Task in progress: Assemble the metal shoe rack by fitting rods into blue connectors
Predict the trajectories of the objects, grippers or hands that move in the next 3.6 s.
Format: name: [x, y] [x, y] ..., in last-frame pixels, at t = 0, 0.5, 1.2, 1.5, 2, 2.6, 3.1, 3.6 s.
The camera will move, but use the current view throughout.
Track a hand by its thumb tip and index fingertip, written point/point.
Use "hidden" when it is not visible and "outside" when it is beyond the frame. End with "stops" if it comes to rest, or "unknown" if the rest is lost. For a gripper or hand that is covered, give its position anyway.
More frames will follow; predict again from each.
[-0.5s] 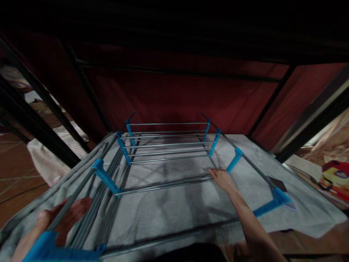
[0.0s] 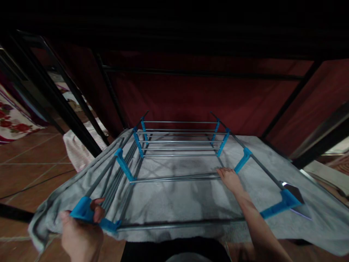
thin metal rod: [179, 177] [185, 177] [187, 175] [185, 175] [187, 174] [187, 175] [180, 173] [183, 172]
right hand: [218, 171]/[219, 174] [187, 180]/[184, 177] [156, 178]/[156, 179] [155, 178]/[151, 178] [139, 177]/[135, 177] [137, 178]/[137, 179] [136, 179]/[137, 180] [154, 178]/[152, 174]

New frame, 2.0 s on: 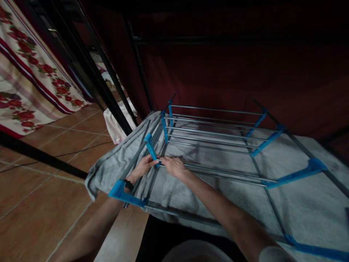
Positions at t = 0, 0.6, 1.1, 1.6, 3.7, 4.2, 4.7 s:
metal shoe rack with blue connectors: [212, 159] [211, 161] [209, 161] [217, 158] stops
thin metal rod: [215, 170] [215, 171] [207, 167] [212, 167] [221, 174] stops
thin metal rod: hidden hidden hidden hidden [94, 175] [202, 194] [213, 191]
left hand: [159, 163]/[159, 160] [160, 162]/[160, 159] [160, 163]/[159, 158] [159, 162]/[158, 157] [84, 203]/[107, 191] unknown
right hand: [164, 163]/[160, 161] [162, 163]/[162, 163] [161, 163]/[162, 164] [178, 166]/[177, 162] [204, 194]/[195, 186] [226, 194]/[216, 181] [242, 183]/[231, 176]

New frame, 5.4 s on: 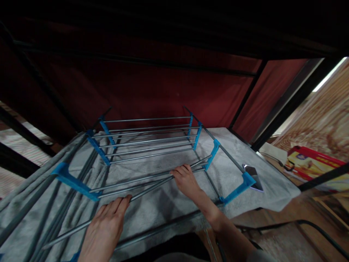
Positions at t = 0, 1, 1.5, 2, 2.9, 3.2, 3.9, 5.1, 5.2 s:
metal shoe rack with blue connectors: [153, 167] [153, 167] [153, 167] [153, 167] [153, 167] [154, 163] stops
thin metal rod: [153, 175] [153, 175] hidden hidden hidden hidden hidden [166, 178] [166, 178]
thin metal rod: [141, 194] [160, 173] [164, 172] [165, 170] [164, 170] [164, 170] [163, 169] stops
right hand: [175, 176]/[169, 174] [101, 187]/[95, 187] [82, 197]/[87, 187] [84, 191]/[87, 190] [81, 193]/[91, 190] [81, 193]/[91, 190] [88, 189]/[94, 187] [105, 194]/[110, 194] [106, 194]/[110, 193]

